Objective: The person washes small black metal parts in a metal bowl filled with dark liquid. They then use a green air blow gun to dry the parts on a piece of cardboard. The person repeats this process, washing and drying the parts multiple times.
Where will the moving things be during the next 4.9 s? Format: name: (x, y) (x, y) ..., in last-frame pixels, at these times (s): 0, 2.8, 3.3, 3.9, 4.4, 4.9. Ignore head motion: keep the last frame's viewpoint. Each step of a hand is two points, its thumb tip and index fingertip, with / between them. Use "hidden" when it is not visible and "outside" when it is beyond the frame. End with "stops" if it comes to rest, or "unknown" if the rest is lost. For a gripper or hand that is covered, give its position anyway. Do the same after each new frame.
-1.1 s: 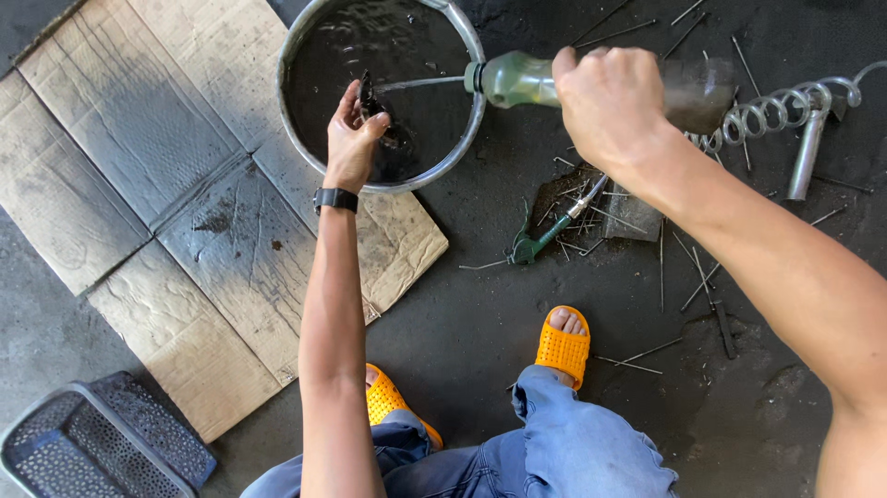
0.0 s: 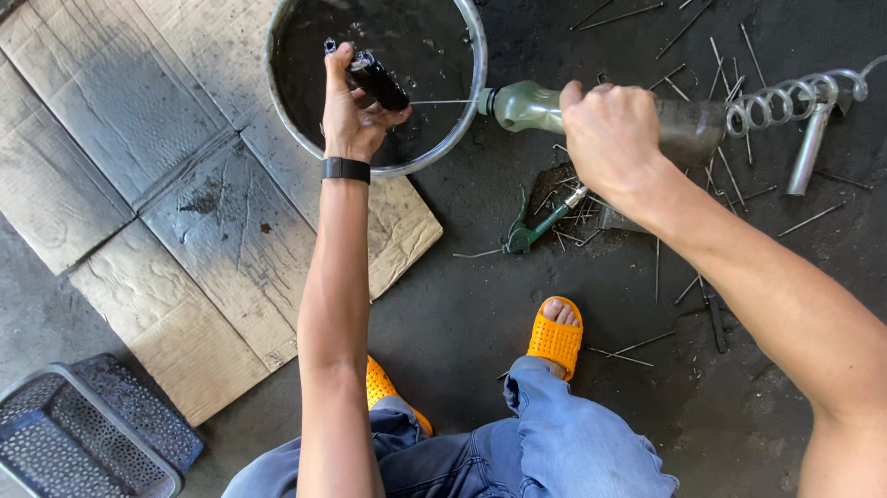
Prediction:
green plastic squeeze bottle: (610, 118) (557, 79) stops
green air blow gun: (524, 238) (520, 240) (509, 230) (372, 257) (347, 258) (348, 258)
bunch of black metal parts: (374, 79) hidden hidden (318, 51) (334, 59) (354, 70)
clear coiled air hose: (779, 104) (779, 104) (667, 138) (492, 205) (559, 153) (569, 156)
right hand: (583, 112)/(577, 87) (529, 240)/(528, 238) (520, 233)/(520, 225) (371, 276)/(380, 260) (348, 274)/(356, 263) (359, 267)/(361, 266)

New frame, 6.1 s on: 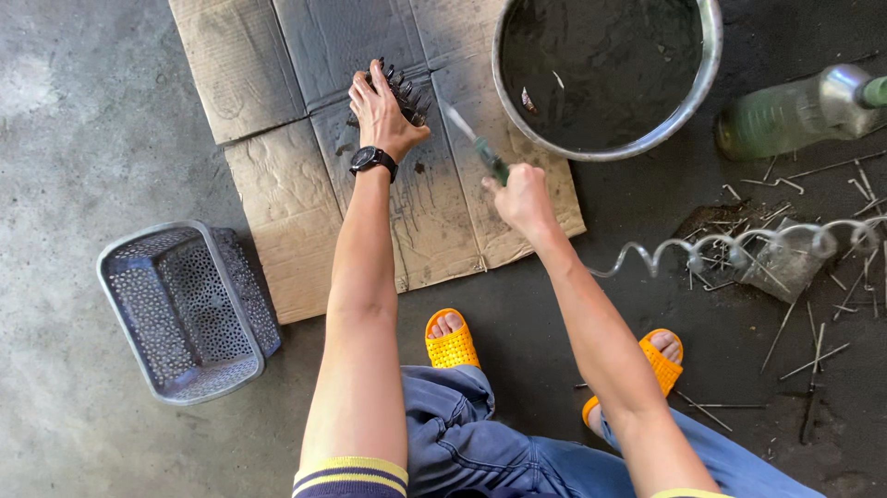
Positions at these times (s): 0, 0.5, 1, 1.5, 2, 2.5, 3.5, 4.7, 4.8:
green air blow gun: (496, 166) (475, 154) (457, 135) (470, 150) (484, 160) (502, 171) (487, 180) (489, 168) (494, 172)
clear coiled air hose: (748, 249) (743, 239) (742, 267) (769, 239) outside (770, 258) (772, 258) (773, 229) (774, 250)
left hand: (426, 131)/(373, 64) (430, 137)/(377, 67) (437, 137)/(377, 65) (430, 132)/(378, 64) (419, 112)/(375, 56) (418, 91)/(362, 84) (412, 64)/(405, 89) (400, 85)/(396, 94) (399, 83)/(394, 93)
right hand: (485, 185)/(499, 193) (468, 177)/(480, 184) (450, 155)/(457, 163) (466, 176)/(475, 186) (474, 174)/(496, 180) (495, 184)/(514, 193) (487, 194)/(503, 203) (486, 180)/(497, 193) (487, 185)/(497, 194)

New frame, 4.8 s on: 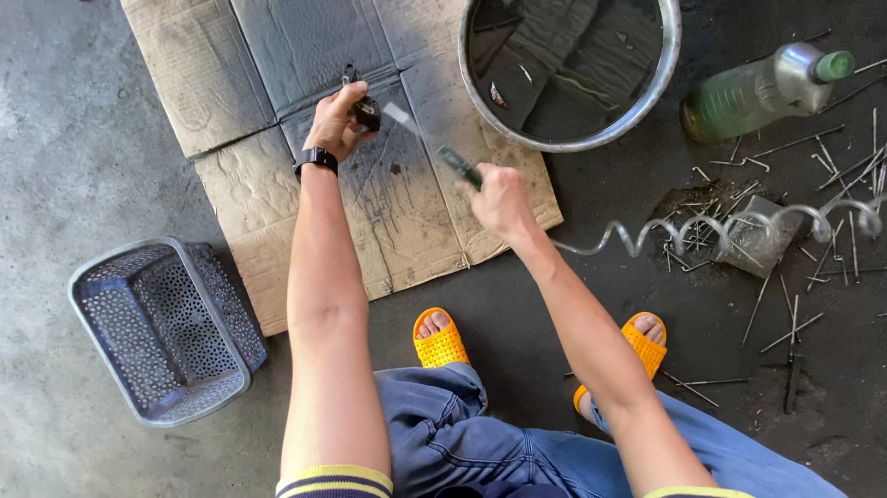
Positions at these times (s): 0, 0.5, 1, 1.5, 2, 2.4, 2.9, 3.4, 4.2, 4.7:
green air blow gun: (466, 170) (466, 173) (485, 139) (469, 130) (455, 131) (475, 148) (470, 169) (488, 190) (516, 196) (625, 235)
bunch of black metal parts: (363, 107) (359, 88) (381, 82) (388, 92) (399, 98) (362, 94) (357, 88) hidden hidden hidden
clear coiled air hose: (741, 230) (745, 233) (752, 234) (746, 194) (739, 232) (742, 224) (745, 232) (662, 234) (806, 198) outside
left hand: (364, 86)/(360, 96) (347, 79)/(351, 77) (394, 127)/(352, 43) (401, 133)/(358, 47) (416, 140)/(380, 47) (367, 80)/(348, 70) (345, 76)/(358, 79) unknown
right hand: (460, 183)/(471, 192) (462, 190)/(475, 193) (477, 162)/(492, 165) (462, 151)/(475, 160) (447, 155)/(466, 166) (466, 172)/(478, 176) (465, 184)/(479, 190) (489, 206)/(489, 187) (526, 214)/(535, 190) (630, 254)/(639, 224)

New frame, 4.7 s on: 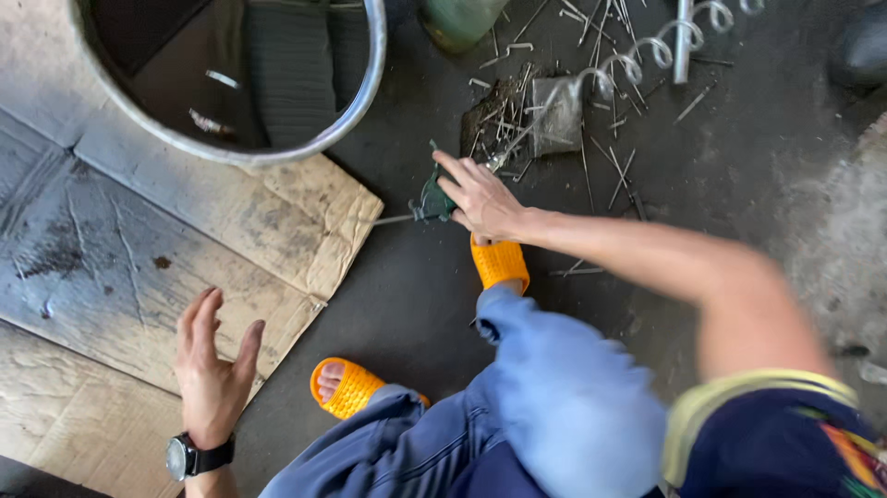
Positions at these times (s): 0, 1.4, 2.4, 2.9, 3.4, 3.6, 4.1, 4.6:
green air blow gun: (438, 199) (528, 133) (429, 201) (384, 232) (455, 219) stops
clear coiled air hose: (644, 55) (687, 19) (666, 21) (603, 49) (565, 22) (575, 28) (571, 45) (587, 41)
steel hammer: (683, 35) (683, 35) (683, 35) (683, 35) (683, 35) (702, 0) (740, 43) outside
left hand: (254, 328)/(218, 294) (230, 311)/(197, 274) (568, 144)/(579, 100) (545, 99)/(543, 93) (471, 111)/(478, 102) (454, 119)/(469, 108) (466, 132)/(467, 134) (456, 137)/(464, 138)
right hand: (455, 211)/(444, 181) (538, 147)/(526, 112) (442, 232)/(444, 240) (391, 273)/(389, 280) (714, 55)/(711, 55) (685, 43)/(705, 39) (701, 72)/(701, 79) outside

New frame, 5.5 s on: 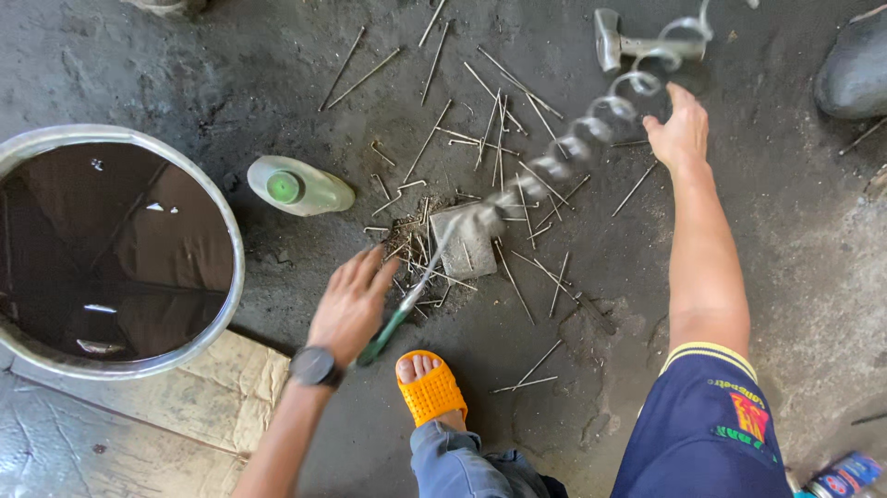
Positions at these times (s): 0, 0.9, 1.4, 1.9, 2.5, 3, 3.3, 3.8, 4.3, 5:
green air blow gun: (371, 353) (436, 260) (312, 328) stops
clear coiled air hose: (589, 131) (633, 98) (578, 130) (529, 166) (515, 148) (507, 148) (496, 125) (479, 161) stops
steel hammer: (644, 46) (644, 46) (644, 46) (644, 46) (631, 63) (605, 86) (599, 106) hidden hidden (568, 157)
left hand: (377, 297)/(393, 259) (224, 393)/(228, 363) (542, 191)/(553, 168) (528, 168)/(528, 162) (488, 157)/(495, 150) (495, 164)/(500, 159) (498, 173)/(529, 136) (278, 402)/(277, 403) (252, 427)/(261, 412) (180, 489)/(173, 479)
right hand: (649, 114)/(672, 81) (612, 127)/(633, 101) (505, 193)/(497, 193) (519, 212)/(529, 209) (618, 65)/(625, 64) (593, 109)/(610, 96) (586, 122)/(601, 112) (453, 225)/(449, 224) (366, 300)/(336, 273) (279, 348)/(259, 329)

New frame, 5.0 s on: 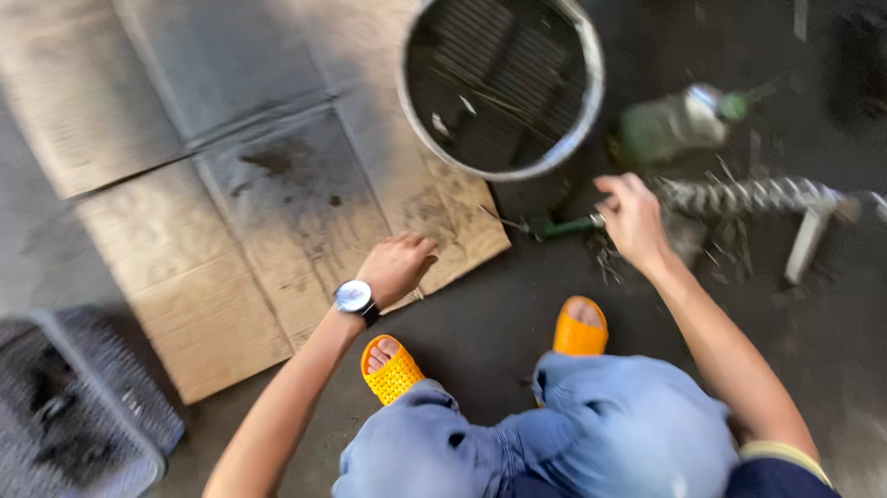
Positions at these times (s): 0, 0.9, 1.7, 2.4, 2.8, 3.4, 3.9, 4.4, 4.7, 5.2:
handful of small black metal parts: hidden (467, 114) (492, 51) (452, 73) (459, 97) (477, 85) (468, 87) (473, 87) (475, 84) (471, 96)
left hand: (434, 261)/(431, 251) (407, 146)/(400, 148) (485, 34)/(458, 38) (459, 68)/(454, 66) (475, 84)/(470, 88) (489, 78)/(482, 72) stops
right hand: (600, 210)/(599, 188) (476, 103)/(475, 103) (448, 136)/(452, 134) (468, 122)/(487, 100) (528, 96)/(537, 92) (543, 28)/(557, 19) (554, 34)/(556, 32) (534, 34)/(540, 28) (490, 20)/outside (524, 21)/outside

